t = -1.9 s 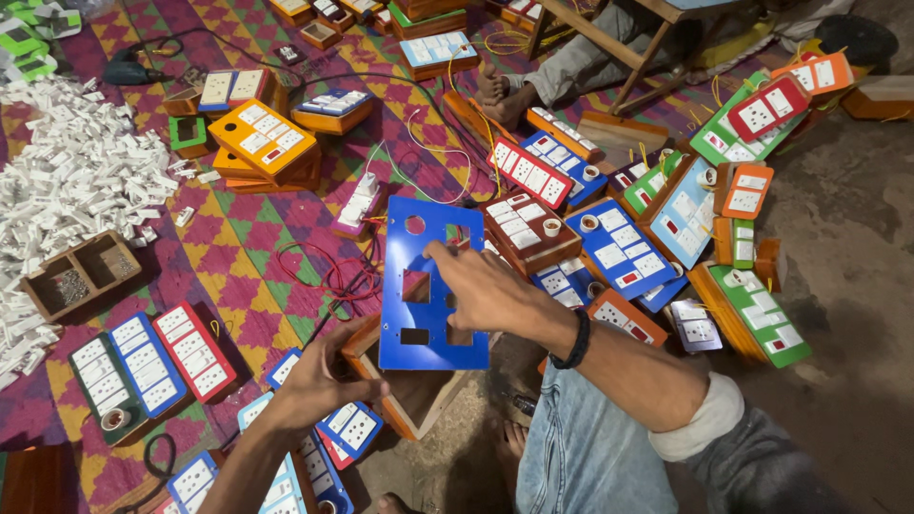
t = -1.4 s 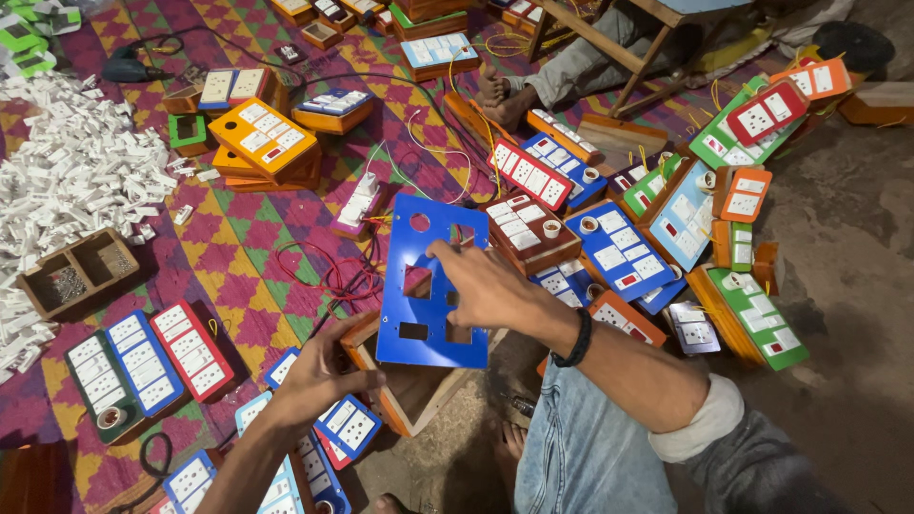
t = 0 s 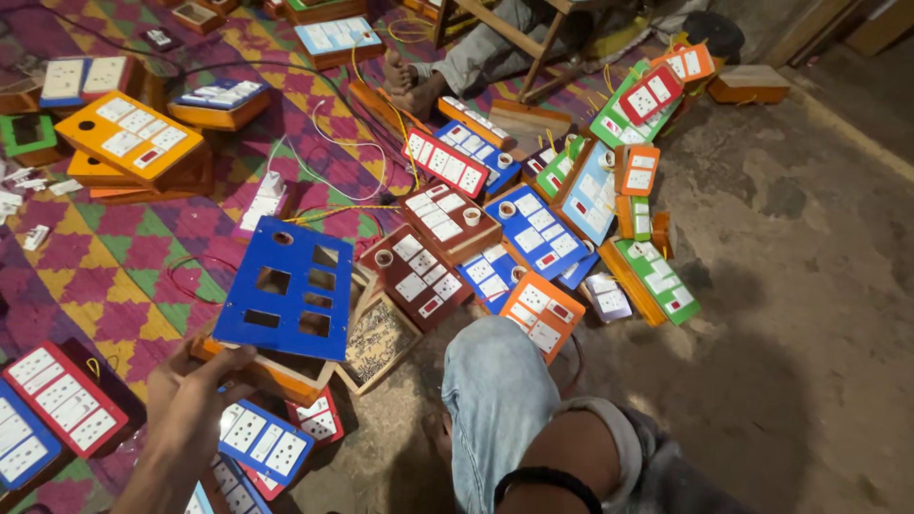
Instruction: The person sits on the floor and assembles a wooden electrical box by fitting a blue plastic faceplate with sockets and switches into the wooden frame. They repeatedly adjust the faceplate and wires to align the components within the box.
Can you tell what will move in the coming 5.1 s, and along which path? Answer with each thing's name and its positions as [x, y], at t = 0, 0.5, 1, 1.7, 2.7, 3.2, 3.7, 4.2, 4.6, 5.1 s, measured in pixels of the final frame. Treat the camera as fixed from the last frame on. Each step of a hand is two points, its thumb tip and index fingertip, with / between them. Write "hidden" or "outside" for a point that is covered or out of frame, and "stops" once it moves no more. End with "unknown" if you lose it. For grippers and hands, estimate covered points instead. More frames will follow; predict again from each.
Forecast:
blue plastic faceplate with cutouts: [290, 288] [291, 302] [303, 308] [303, 322] [318, 284] [308, 281] [317, 281] [324, 220] [319, 238] [310, 256]
open wooden box frame: [278, 343] [272, 354] [282, 360] [285, 367] [299, 342] [283, 347] [296, 327] [332, 343] [292, 319] [285, 309]
left hand: [244, 350]/[236, 329] [244, 354]/[231, 330] [255, 356]/[245, 326] [238, 367]/[237, 328] [245, 345]/[233, 296] [247, 335]/[209, 295] [279, 324]/[212, 281] [268, 372]/[236, 292] [290, 342]/[211, 279] [289, 317]/[197, 270]

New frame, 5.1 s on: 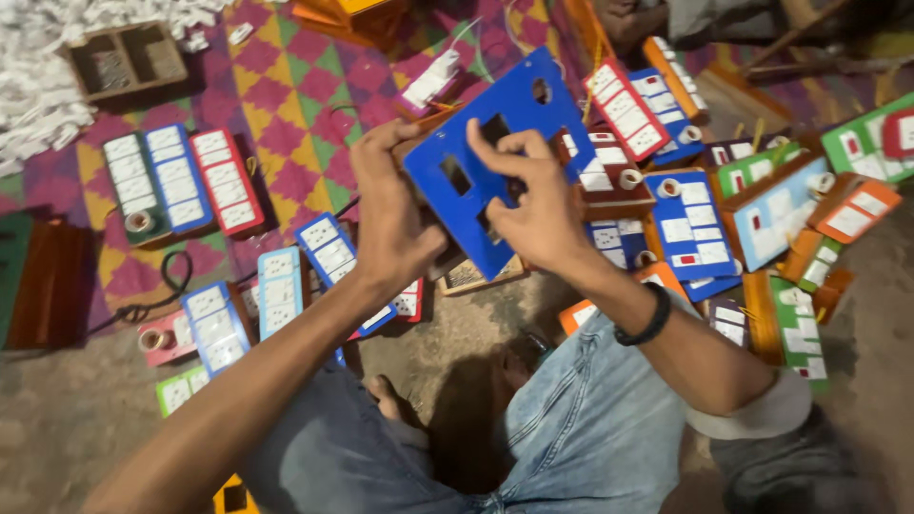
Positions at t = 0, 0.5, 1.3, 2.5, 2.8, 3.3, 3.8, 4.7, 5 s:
blue plastic faceplate with cutouts: [500, 160] [516, 142] [525, 140] [515, 137] [520, 136] [521, 141] [522, 162] [527, 159] [525, 154]
open wooden box frame: [460, 200] [456, 217] [461, 237] [459, 270] [461, 271] [460, 275] [461, 298] [464, 265] [454, 279]
left hand: [456, 208]/[408, 129] [405, 216]/[410, 137] [403, 225]/[435, 168] [395, 267]/[454, 222] [404, 256]/[454, 225] [401, 262]/[450, 228] [398, 260]/[456, 230] [403, 239]/[445, 200] [393, 243]/[444, 211]
right hand: [502, 203]/[468, 129] [512, 200]/[464, 133] [524, 209]/[469, 147] [532, 209]/[461, 201] [533, 211]/[465, 199] [531, 219]/[466, 201] [540, 237]/[468, 204] [530, 229]/[472, 174] [537, 218]/[468, 180]

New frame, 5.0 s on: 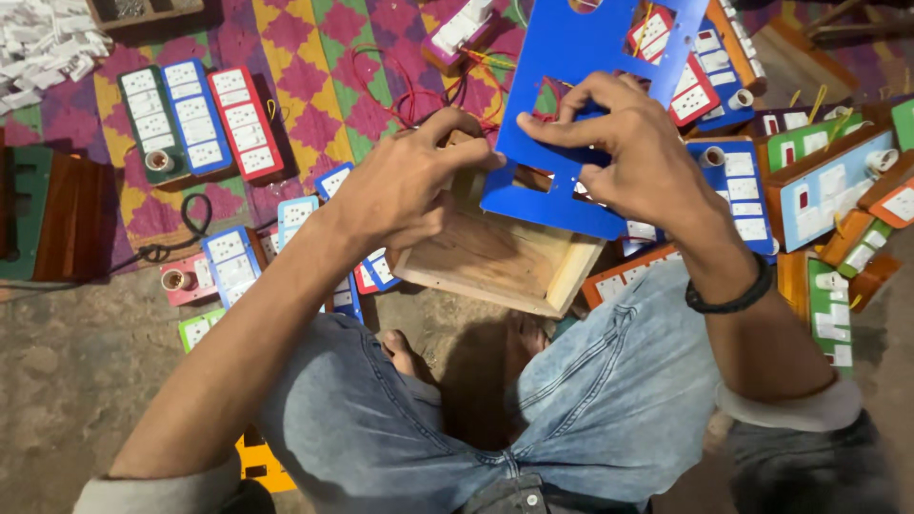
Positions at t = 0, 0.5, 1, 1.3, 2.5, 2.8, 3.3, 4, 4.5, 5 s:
blue plastic faceplate with cutouts: [593, 100] [574, 122] [572, 127] [572, 129] [580, 126] [577, 143] [574, 136] [588, 113] [589, 109] [602, 110]
open wooden box frame: [500, 236] [473, 270] [472, 275] [497, 265] [492, 284] [492, 316] [477, 307] [491, 287] [489, 272] [511, 253]
left hand: [437, 194]/[495, 161] [423, 229]/[495, 192] [433, 234]/[485, 165] [431, 224]/[487, 182] [427, 230]/[495, 182] [436, 258]/[506, 228] [427, 249]/[501, 228] [455, 236]/[482, 141] [451, 230]/[489, 157] [460, 215]/[480, 148]
right hand: [595, 175]/[525, 127] [586, 189]/[515, 170] [590, 193]/[518, 174] [589, 186]/[521, 147] [584, 203]/[519, 159] [596, 228]/[516, 201] [589, 225]/[516, 201] [527, 214]/[546, 166] [517, 211]/[558, 163] [514, 185]/[576, 158]

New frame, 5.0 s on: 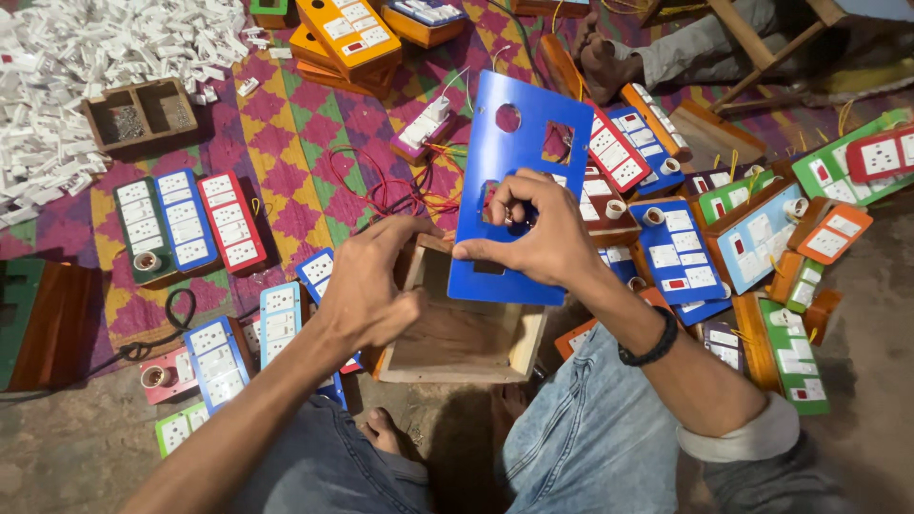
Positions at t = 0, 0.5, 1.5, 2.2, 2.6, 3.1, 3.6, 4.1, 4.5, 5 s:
blue plastic faceplate with cutouts: [520, 191] [522, 197] [487, 197] [486, 190] [516, 186] [529, 168] [542, 129] [546, 142] [529, 153] [512, 165]
open wooden box frame: [460, 314] [466, 302] [438, 345] [431, 340] [461, 319] [473, 279] [469, 241] [495, 229] [436, 294] [428, 299]
left hand: [413, 285]/[426, 228] [430, 273]/[437, 220] [400, 310]/[430, 263] [400, 305]/[428, 256] [409, 282]/[434, 233] [421, 249]/[429, 197] [431, 226]/[438, 155] [444, 224]/[438, 128] [403, 263]/[428, 176] [393, 265]/[418, 188]
right hand: [457, 256]/[506, 229] [462, 240]/[491, 222] [459, 305]/[465, 284] [456, 299]/[478, 277] [457, 263]/[521, 245] [455, 215]/[542, 201] [465, 178]/[542, 171] [504, 164]/[571, 163] [466, 243]/[516, 224] [461, 256]/[506, 237]

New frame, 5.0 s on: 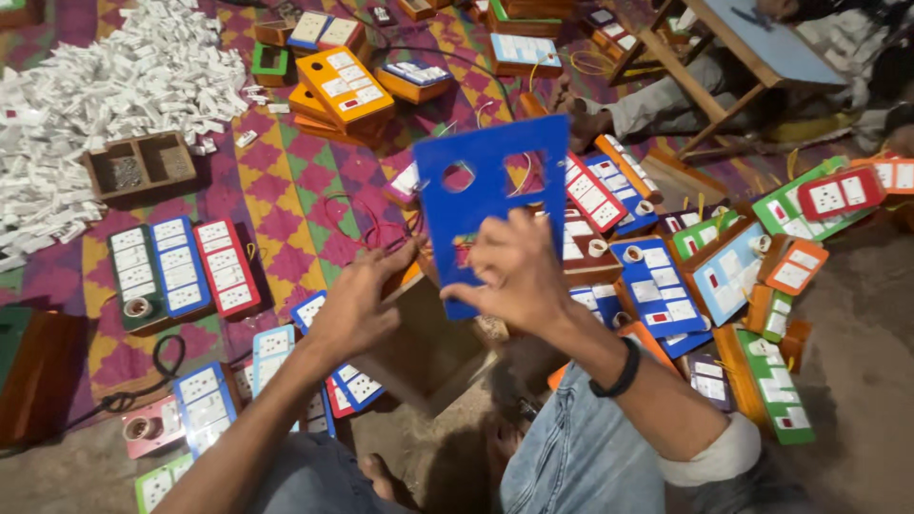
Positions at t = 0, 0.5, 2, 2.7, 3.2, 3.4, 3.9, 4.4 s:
blue plastic faceplate with cutouts: [496, 217] [534, 194] [535, 206] [515, 208] [461, 268] [453, 267] [469, 262] [514, 214]
open wooden box frame: [421, 340] [480, 302] [491, 282] [502, 212] [443, 271] [440, 269] [421, 255] [401, 195]
left hand: [388, 308]/[412, 237] [435, 305]/[422, 228] [471, 308]/[429, 227] [448, 249]/[440, 247] [370, 242]/[407, 260] [391, 246]/[406, 255] [382, 239]/[394, 252] [367, 226]/[369, 242]
right hand: [452, 298]/[492, 280] [469, 258]/[541, 239] [484, 222]/[553, 214] [465, 225]/[533, 208] [438, 343]/[490, 288] [430, 346]/[482, 289] [434, 326]/[489, 280] [458, 261]/[524, 236]

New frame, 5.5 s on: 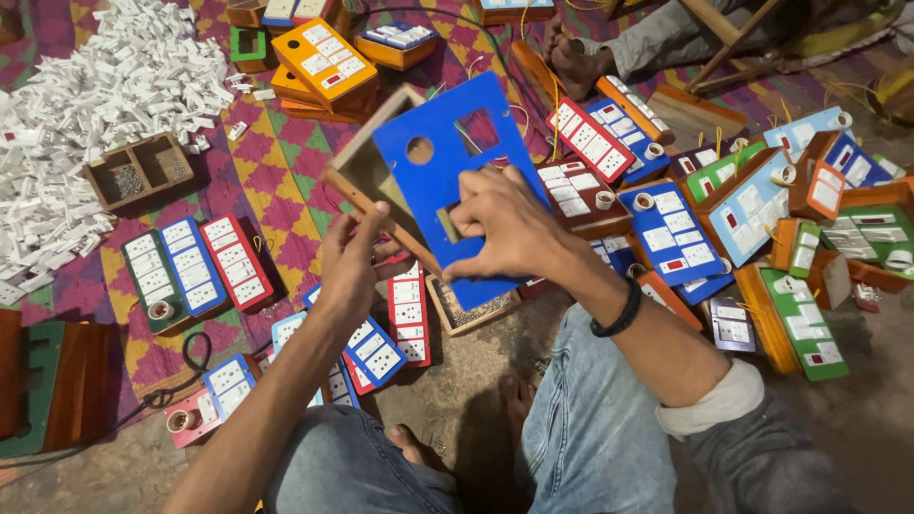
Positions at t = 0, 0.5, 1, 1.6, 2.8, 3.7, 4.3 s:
blue plastic faceplate with cutouts: [470, 190] [454, 195] [451, 204] [451, 209] [530, 173] [517, 190] [515, 194]
open wooden box frame: [417, 188] [441, 206] [444, 212] [442, 216] [409, 181] [401, 198] [399, 202]
left hand: [381, 207]/[384, 218] [384, 214]/[387, 218] [377, 214]/[385, 218] [371, 209]/[385, 212] [337, 215]/[353, 218] [331, 221]/[345, 233] [331, 221]/[344, 237]
right hand: [451, 282]/[490, 239] [460, 295]/[491, 249] [452, 299]/[477, 256] [439, 302]/[475, 257] [478, 216]/[526, 194] [463, 232]/[494, 208] [467, 229]/[484, 193]

